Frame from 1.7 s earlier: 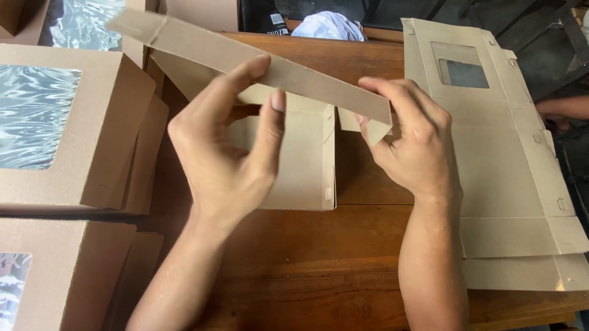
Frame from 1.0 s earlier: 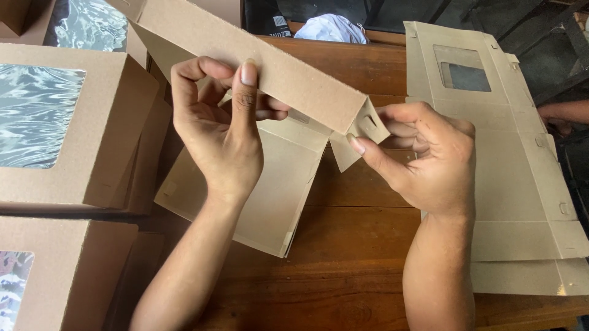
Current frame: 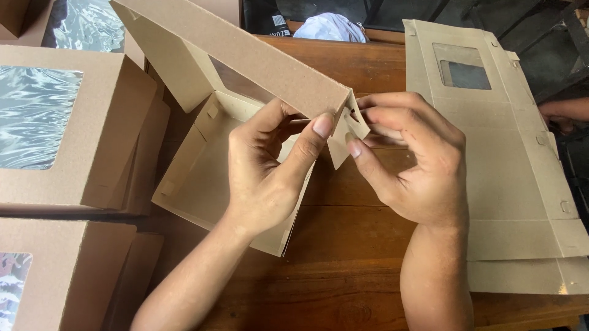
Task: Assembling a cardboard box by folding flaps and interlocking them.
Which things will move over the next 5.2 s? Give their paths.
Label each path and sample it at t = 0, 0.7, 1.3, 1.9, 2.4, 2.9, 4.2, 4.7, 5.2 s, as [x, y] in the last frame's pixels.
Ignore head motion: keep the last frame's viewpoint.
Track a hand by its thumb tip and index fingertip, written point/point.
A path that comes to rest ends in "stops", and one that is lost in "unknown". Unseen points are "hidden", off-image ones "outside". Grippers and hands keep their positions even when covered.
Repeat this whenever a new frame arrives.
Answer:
brown cardboard box with window lid: [241, 110] [241, 111] [240, 112] [240, 110] [241, 110] [240, 110] [239, 111] [239, 111] [252, 116]
left hand: [328, 120]/[330, 124] [334, 121]/[331, 138] [340, 128]/[340, 127] [342, 136]/[336, 136] [345, 141]/[338, 138] [343, 137]/[339, 130] [343, 139]/[331, 129] [359, 150]/[343, 128] [341, 132]/[343, 122]
right hand: [351, 135]/[362, 118] [361, 126]/[365, 115] [357, 126]/[368, 120] [359, 126]/[369, 124] [362, 127]/[368, 125] [359, 125]/[376, 121] [352, 143]/[357, 131] [342, 161]/[350, 125] [323, 164]/[369, 84]

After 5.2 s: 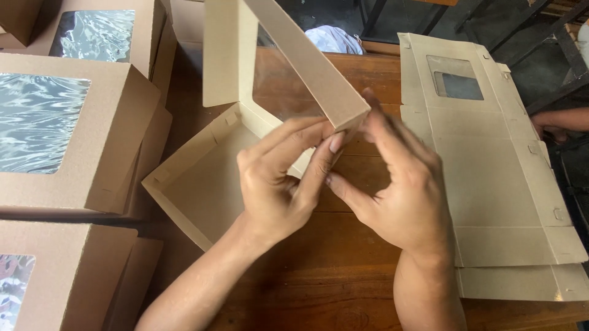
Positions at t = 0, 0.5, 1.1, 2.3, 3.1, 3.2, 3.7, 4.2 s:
brown cardboard box with window lid: [253, 124] [255, 126] [255, 125] [319, 158] [313, 159] stops
left hand: [337, 140]/[338, 130] [355, 154]/[347, 136] [346, 152]/[333, 169] [241, 77]/[217, 43] [233, 78]/[203, 36] [230, 79]/[208, 45] [233, 75]/[212, 72] [216, 78]/[212, 73]
right hand: [320, 170]/[363, 95] [341, 157]/[348, 115] [330, 161]/[350, 111] [455, 131]/[465, 69] [461, 106]/[458, 76] [461, 105]/[459, 74] [461, 104]/[448, 90] [459, 106]/[447, 89]

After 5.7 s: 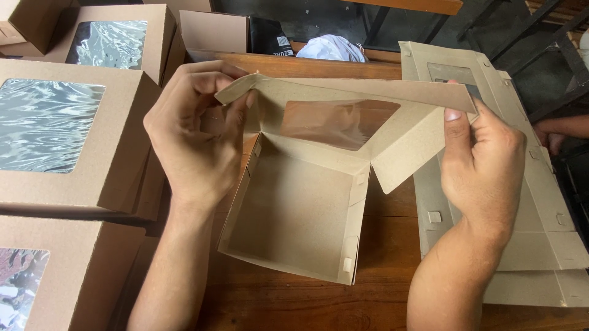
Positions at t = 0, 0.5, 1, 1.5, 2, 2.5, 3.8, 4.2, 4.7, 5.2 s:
brown cardboard box with window lid: [313, 158] [343, 171] [364, 187] [350, 183] [340, 188] stops
left hand: [251, 89]/[236, 90] [313, 140]/[323, 136] [360, 170]/[381, 159] [338, 158]/[326, 155] [329, 152]/[329, 144] [333, 153]/[331, 142] [332, 150]/[330, 147] [336, 156]/[334, 150] [336, 160]/[337, 154] [333, 155]/[336, 145]
right hand: [456, 109]/[453, 82] [403, 173]/[487, 130] [409, 165]/[415, 157] [364, 158]/[404, 158] [348, 158]/[356, 160] [345, 160]/[359, 171] [356, 161]/[358, 168] [358, 161]/[360, 157] [358, 168]/[359, 174] [354, 165]/[354, 169]

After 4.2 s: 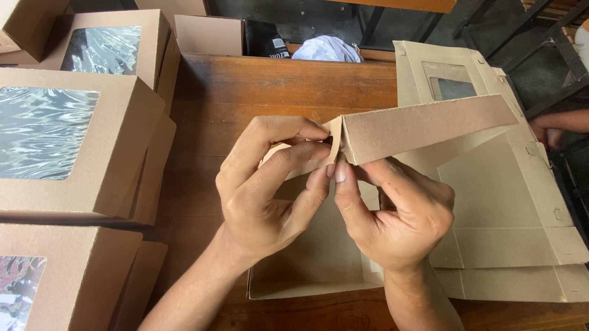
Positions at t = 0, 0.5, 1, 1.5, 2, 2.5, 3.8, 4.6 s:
brown cardboard box with window lid: [331, 188] [334, 188] [332, 188] [325, 188] [336, 183] [341, 189] [331, 191] [358, 161]
left hand: [325, 157]/[323, 151] [325, 161]/[326, 155] [323, 156]/[325, 146] [319, 152]/[317, 149] [327, 153]/[323, 147] [332, 166]/[337, 152] [320, 162]/[309, 152] [327, 168]/[318, 160]
right hand: [349, 162]/[351, 157] [348, 168]/[351, 174] [344, 165]/[345, 169] [338, 176]/[334, 148] [352, 158]/[356, 172] [352, 158]/[354, 158] [340, 166]/[346, 159] [347, 158]/[361, 190]

